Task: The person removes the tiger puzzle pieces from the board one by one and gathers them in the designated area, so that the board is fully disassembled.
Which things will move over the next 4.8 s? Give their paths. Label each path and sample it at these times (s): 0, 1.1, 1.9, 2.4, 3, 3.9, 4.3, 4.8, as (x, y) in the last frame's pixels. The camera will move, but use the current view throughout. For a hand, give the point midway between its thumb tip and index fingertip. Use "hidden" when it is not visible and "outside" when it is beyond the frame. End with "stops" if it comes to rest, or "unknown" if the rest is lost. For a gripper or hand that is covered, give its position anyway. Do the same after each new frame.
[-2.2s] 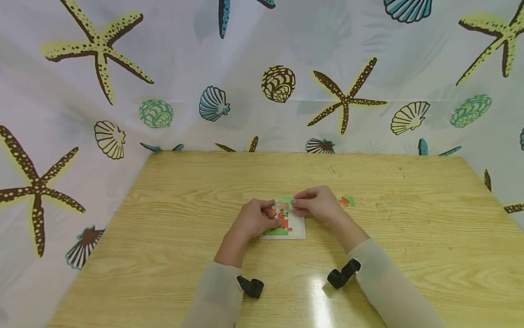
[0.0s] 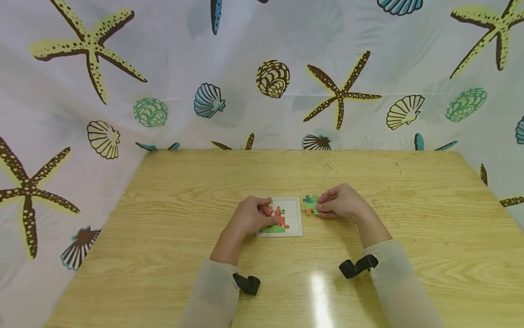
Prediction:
right hand: (298, 201) (303, 195) (301, 203) (300, 203) (291, 199) (268, 206) stops

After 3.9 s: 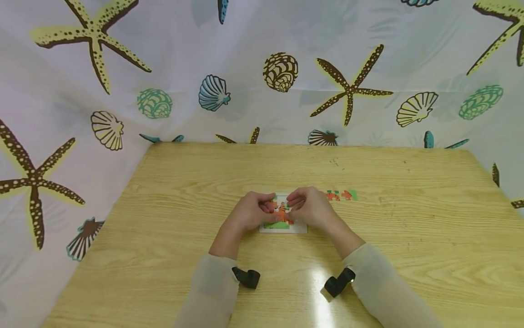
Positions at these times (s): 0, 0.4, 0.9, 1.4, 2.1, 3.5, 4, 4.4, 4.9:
orange tiger face puzzle piece: (283, 209) (283, 208) (282, 207) (285, 209) (292, 206) (309, 205) (313, 204) (318, 203) (322, 203)
right hand: (270, 204) (270, 205) (269, 203) (274, 199) (281, 198) (296, 198) (301, 196) (304, 195) (307, 196)

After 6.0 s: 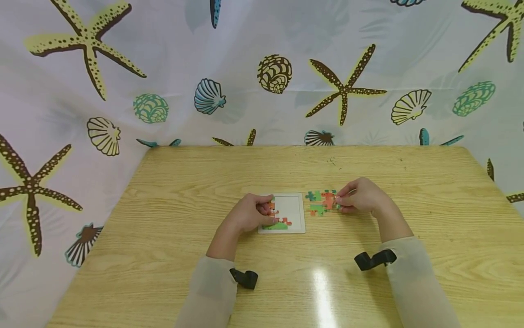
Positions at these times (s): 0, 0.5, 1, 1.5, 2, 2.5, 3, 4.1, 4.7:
right hand: (315, 196) (317, 198) (318, 200) (318, 201) (318, 200) (318, 198) (310, 190) (297, 196) (291, 198)

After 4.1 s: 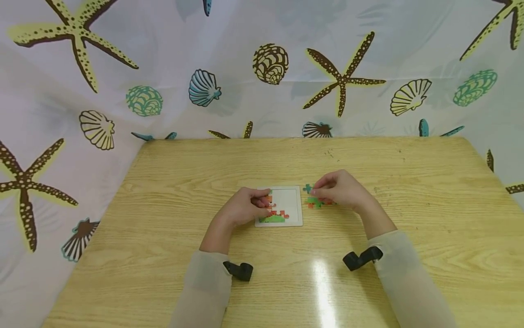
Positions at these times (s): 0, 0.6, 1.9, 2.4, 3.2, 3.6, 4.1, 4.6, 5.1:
green and orange edge puzzle piece: (278, 217) (278, 217) (278, 217) (275, 217) (278, 212) (281, 212) (288, 208) (292, 206) (295, 204)
right hand: (294, 189) (288, 191) (270, 206) (267, 212) (267, 207) (270, 206) (277, 201) (280, 201) (283, 197)

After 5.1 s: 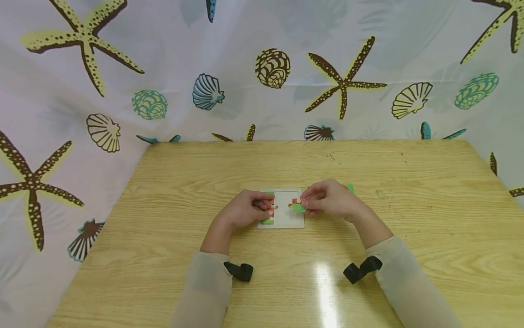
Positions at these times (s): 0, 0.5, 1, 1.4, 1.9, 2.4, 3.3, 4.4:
green and orange edge puzzle piece: (297, 206) (302, 203) (308, 200) (313, 199) (319, 198) (326, 197) (342, 195) (357, 200)
right hand: (285, 199) (288, 195) (292, 192) (298, 191) (303, 191) (308, 189) (321, 188) (336, 193)

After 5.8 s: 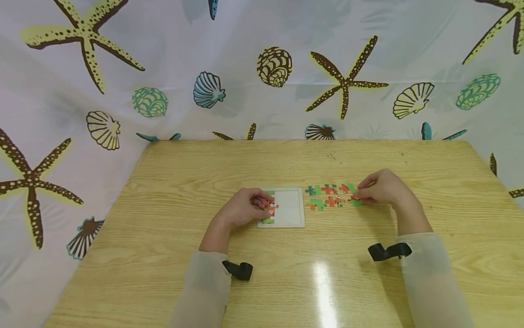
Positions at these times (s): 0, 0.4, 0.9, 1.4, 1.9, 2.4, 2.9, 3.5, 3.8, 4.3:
right hand: (333, 189) (318, 187) (299, 187) (274, 193) (266, 195) (257, 194) stops

